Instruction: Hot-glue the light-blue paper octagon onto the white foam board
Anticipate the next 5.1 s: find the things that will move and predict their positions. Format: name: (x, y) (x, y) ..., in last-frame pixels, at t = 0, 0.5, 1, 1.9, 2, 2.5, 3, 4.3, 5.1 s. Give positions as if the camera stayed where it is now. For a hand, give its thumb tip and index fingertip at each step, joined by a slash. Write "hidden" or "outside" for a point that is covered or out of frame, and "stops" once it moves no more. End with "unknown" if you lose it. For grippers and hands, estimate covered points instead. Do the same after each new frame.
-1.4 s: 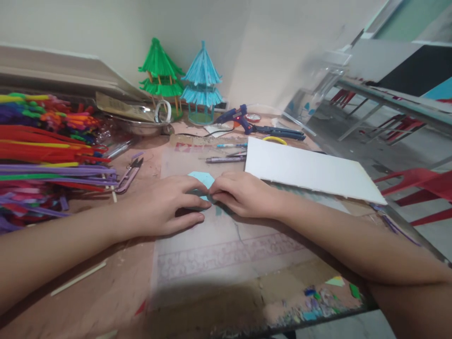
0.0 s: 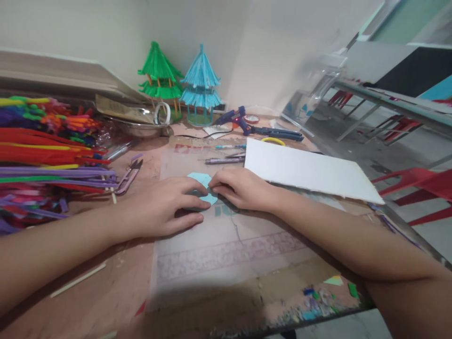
left hand: (200, 214)/(207, 210) (201, 214)/(210, 203) (200, 214)/(208, 204) (200, 214)/(208, 204) (199, 214)/(207, 204) (198, 213)/(203, 208) (198, 214)/(203, 208) (196, 187)/(192, 168) (194, 193)/(196, 177)
right hand: (212, 187)/(210, 190) (220, 168)/(216, 166) (213, 181)/(210, 185) (216, 176)/(215, 176) (214, 184)/(212, 186) (212, 190)/(212, 193) (215, 190)/(216, 194) (218, 160)/(216, 155) (220, 157)/(221, 160)

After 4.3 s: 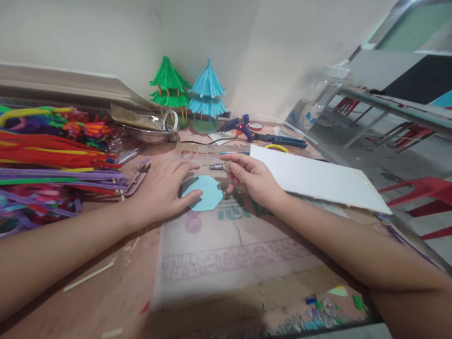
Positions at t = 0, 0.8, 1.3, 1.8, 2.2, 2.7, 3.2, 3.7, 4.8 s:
light-blue paper octagon: (203, 193) (202, 196) (201, 173) (229, 145) (232, 144) (229, 144) (203, 172) (205, 198) (214, 201)
left hand: (202, 192)/(198, 173) (200, 197)/(202, 182) (198, 171)/(200, 159) (240, 223)/(237, 229) (233, 203)/(233, 178) outside (193, 166)/(187, 176) (199, 186)/(187, 195) (206, 212)/(197, 206)
right hand: (224, 166)/(221, 161) (226, 164)/(226, 166) (214, 182)/(215, 181) (235, 154)/(233, 156) (235, 153)/(234, 154) (233, 153)/(233, 155) (212, 185)/(212, 182) (214, 180)/(216, 180) (220, 178)/(218, 180)

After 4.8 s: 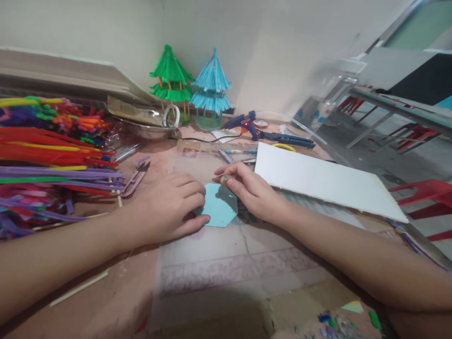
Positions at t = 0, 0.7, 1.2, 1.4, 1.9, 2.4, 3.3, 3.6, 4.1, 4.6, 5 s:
light-blue paper octagon: (218, 204) (218, 213) (218, 212) (217, 212) (218, 212) (219, 212) (218, 212) (219, 211) (218, 212) (219, 207) (227, 224)
left hand: (210, 216)/(199, 209) (207, 216)/(214, 210) (208, 216)/(215, 211) (208, 216)/(213, 212) (208, 216)/(216, 209) (209, 215)/(217, 209) (208, 216)/(216, 209) (207, 215)/(212, 207) (207, 216)/(202, 213) (206, 216)/(204, 210) (209, 220)/(218, 219)
right hand: (226, 179)/(223, 181) (220, 195)/(214, 199) (217, 194)/(212, 199) (216, 196)/(212, 200) (225, 185)/(219, 187) (220, 190)/(217, 192) (219, 191)/(213, 196) (225, 190)/(221, 193) (224, 202)/(221, 207) (227, 189)/(224, 193) (222, 184)/(224, 184)

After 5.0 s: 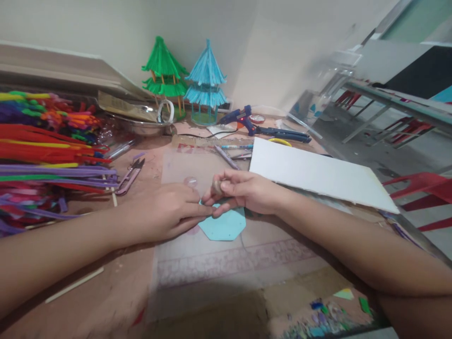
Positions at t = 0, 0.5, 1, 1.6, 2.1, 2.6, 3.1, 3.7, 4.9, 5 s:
light-blue paper octagon: (222, 218) (218, 210) (220, 209) (220, 208) (220, 206) (220, 206) (220, 205) (218, 206) (216, 198) (212, 195)
left hand: (203, 215)/(213, 214) (196, 202)/(206, 204) (205, 213)/(214, 202) (204, 215)/(212, 204) (204, 213)/(213, 203) (204, 214)/(213, 202) (200, 208)/(205, 191) (199, 209)/(210, 194) (201, 208)/(200, 190) (201, 209)/(191, 192)
right hand: (216, 179)/(218, 179) (219, 168)/(226, 165) (219, 178)/(214, 174) (215, 186)/(209, 190) (214, 183)/(207, 189) (212, 184)/(207, 189) (217, 190)/(212, 191) (216, 206)/(212, 214) (220, 178)/(213, 175) (219, 178)/(212, 175)

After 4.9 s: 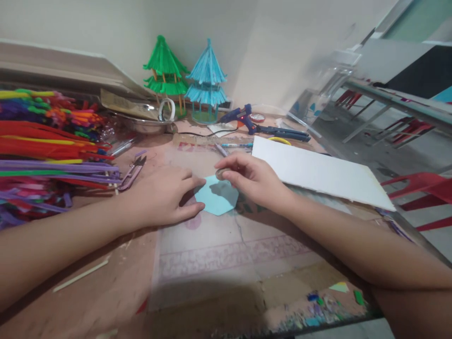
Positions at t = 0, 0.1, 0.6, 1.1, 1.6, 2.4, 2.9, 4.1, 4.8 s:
left hand: (201, 204)/(201, 187) (201, 206)/(191, 189) (200, 191)/(210, 189) (203, 204)/(212, 182) (201, 191)/(204, 183) (203, 190)/(207, 183) (202, 190)/(207, 182) (200, 190)/(202, 187) (200, 190)/(202, 188)
right hand: (220, 175)/(213, 172) (219, 175)/(212, 172) (209, 189)/(205, 188) (219, 167)/(216, 165) (210, 187)/(207, 188) (210, 193)/(210, 195) (211, 198)/(209, 200) (209, 190)/(206, 191) (213, 185)/(212, 185)

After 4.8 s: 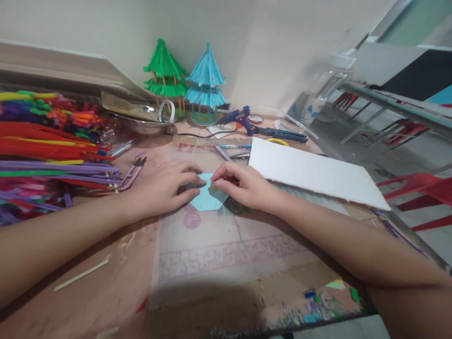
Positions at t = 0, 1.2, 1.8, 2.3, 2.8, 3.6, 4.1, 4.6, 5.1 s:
left hand: (199, 190)/(201, 189) (200, 191)/(204, 186) (198, 191)/(202, 187) (201, 195)/(204, 191) (202, 203)/(202, 199) (202, 203)/(207, 204) stops
right hand: (213, 185)/(211, 186) (217, 177)/(212, 179) (210, 187)/(207, 191) (218, 175)/(215, 175) (214, 184)/(209, 186) (218, 173)/(214, 172) (209, 182)/(205, 184) (209, 181)/(207, 182) (214, 182)/(213, 184)

